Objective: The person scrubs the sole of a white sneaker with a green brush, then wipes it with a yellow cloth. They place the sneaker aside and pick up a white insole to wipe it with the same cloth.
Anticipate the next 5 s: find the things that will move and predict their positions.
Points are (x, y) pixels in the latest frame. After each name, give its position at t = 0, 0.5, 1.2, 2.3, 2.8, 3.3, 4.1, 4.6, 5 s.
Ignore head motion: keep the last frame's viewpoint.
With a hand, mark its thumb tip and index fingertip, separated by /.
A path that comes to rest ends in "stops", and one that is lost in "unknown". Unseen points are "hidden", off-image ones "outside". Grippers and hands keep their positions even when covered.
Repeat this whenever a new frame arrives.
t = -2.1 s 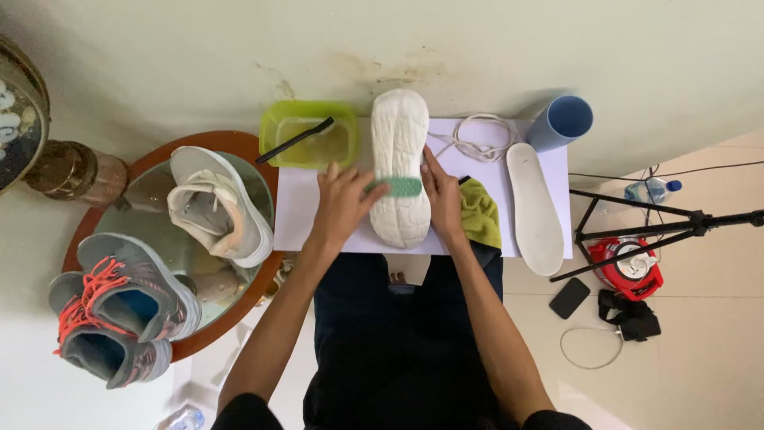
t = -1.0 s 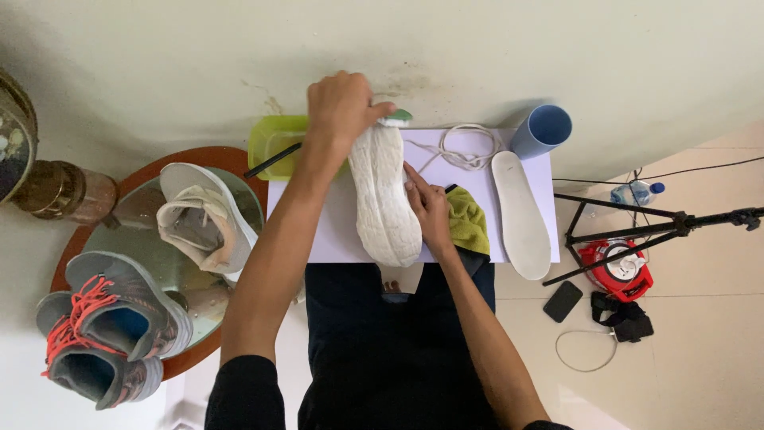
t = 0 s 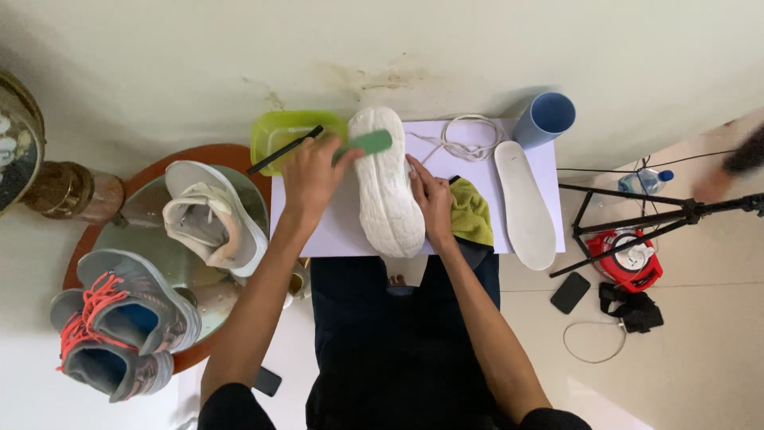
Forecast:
green scrub brush: (371, 142) (366, 150) (393, 198) (395, 259) (388, 234) (363, 104) (404, 257) (400, 252) (394, 202)
left hand: (363, 153)/(336, 161) (358, 168)/(336, 167) (384, 215)/(369, 206) (382, 262)/(366, 258) (374, 239)/(360, 230) (363, 117)/(341, 137) (394, 262)/(375, 261) (393, 254)/(368, 256) (390, 211)/(367, 227)

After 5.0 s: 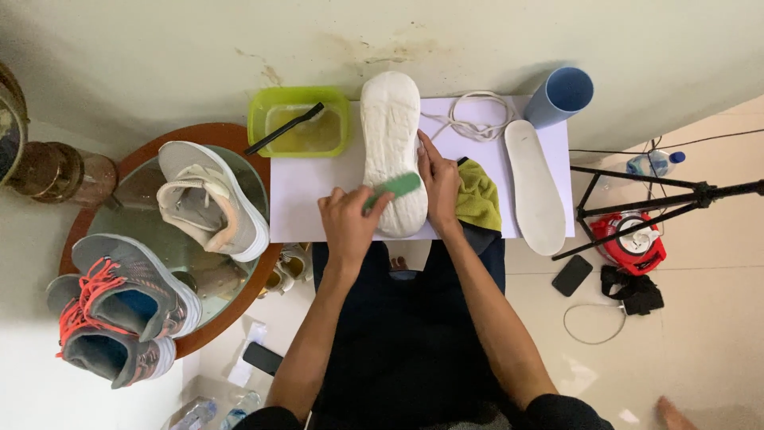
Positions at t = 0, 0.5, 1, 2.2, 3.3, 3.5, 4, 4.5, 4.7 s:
green scrub brush: (401, 185) (408, 177) (408, 209) (392, 128) (385, 225) (378, 165) (374, 207) (369, 87) (382, 133)
left hand: (397, 194)/(373, 211) (401, 187)/(375, 202) (401, 217)/(376, 223) (392, 147)/(371, 168) (384, 250)/(384, 248) (376, 189)/(376, 188) (377, 233)/(378, 231) (371, 121)/(374, 115) (385, 172)/(384, 160)

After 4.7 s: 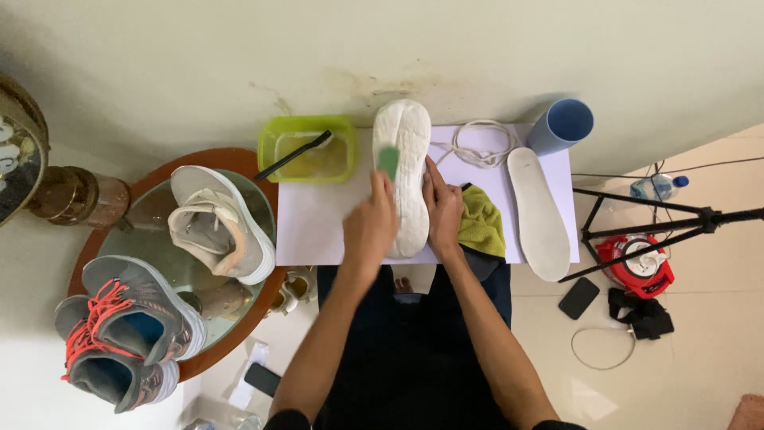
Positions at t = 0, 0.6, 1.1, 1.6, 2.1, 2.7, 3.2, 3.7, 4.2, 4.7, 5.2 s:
green scrub brush: (388, 161) (390, 155) (355, 196) (332, 149) (332, 148) (321, 144) (397, 131) (390, 225) (400, 117) (401, 251) (400, 128)
left hand: (390, 199)/(390, 187) (395, 181)/(392, 182) (347, 215)/(335, 211) (322, 159)/(314, 156) (317, 155)/(316, 154) (301, 158)/(309, 157) (383, 160)/(384, 141) (383, 252)/(383, 245) (395, 141)/(393, 130) (395, 275)/(394, 269) (396, 156)/(393, 144)

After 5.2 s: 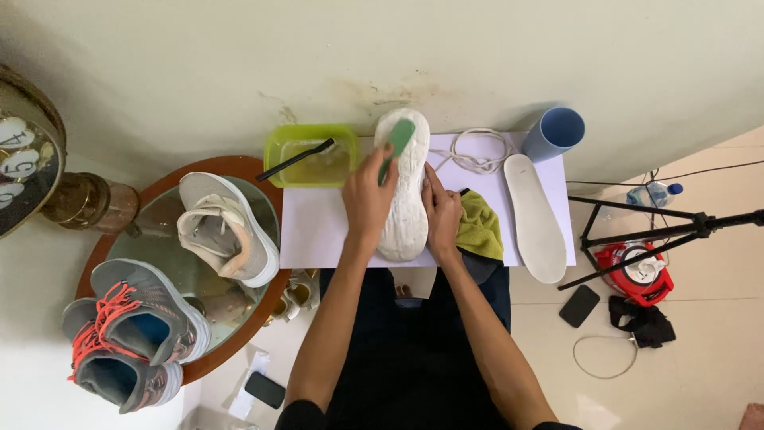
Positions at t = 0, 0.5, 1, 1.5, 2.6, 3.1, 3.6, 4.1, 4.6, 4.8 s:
green scrub brush: (400, 135) (401, 193) (402, 208) (402, 121) (414, 236) (408, 181) (384, 211) (379, 229) (381, 235) (403, 227)
left hand: (396, 161)/(394, 150) (398, 216)/(395, 208) (398, 231)/(396, 232) (398, 144)/(394, 138) (408, 253)/(406, 255) (403, 200)/(402, 193) (380, 232)/(379, 226) (371, 245)/(370, 240) (368, 252)/(370, 245) (391, 244)/(396, 235)

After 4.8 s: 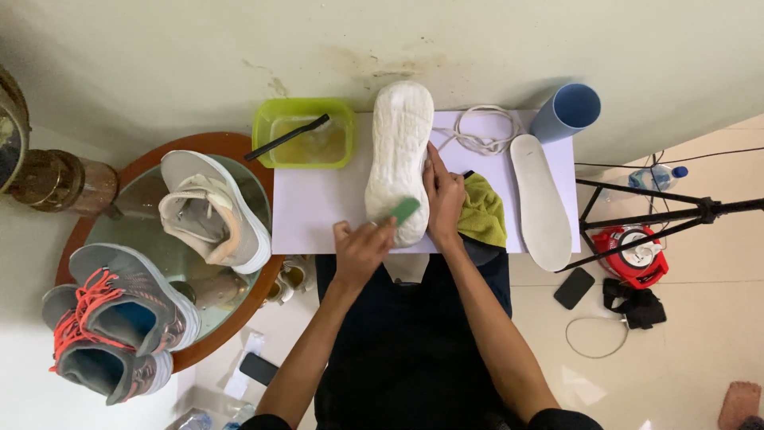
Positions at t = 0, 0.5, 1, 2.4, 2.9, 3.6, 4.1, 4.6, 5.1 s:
green scrub brush: (402, 211) (392, 198) (385, 160) (392, 88) (430, 115) (366, 160) (386, 170) (393, 161) (386, 155)
left hand: (390, 229)/(396, 220) (384, 220)/(385, 211) (376, 185)/(376, 177) (384, 112)/(381, 105) (417, 134)/(413, 123) (378, 191)/(368, 177) (385, 196)/(384, 185) (394, 188)/(392, 180) (387, 182)/(379, 175)

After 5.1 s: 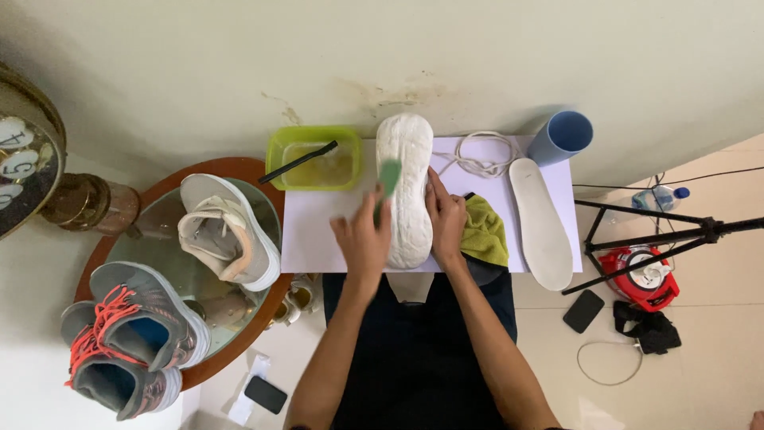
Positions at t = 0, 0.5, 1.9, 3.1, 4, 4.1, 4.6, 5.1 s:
green scrub brush: (389, 177) (388, 220) (391, 195) (386, 143) (395, 121) (386, 151) (383, 225) (406, 222)
left hand: (390, 202)/(383, 196) (394, 245)/(387, 237) (398, 217)/(389, 209) (395, 169)/(386, 163) (398, 148)/(393, 136) (390, 180)/(385, 164) (395, 249)/(386, 242) (414, 246)/(406, 245)

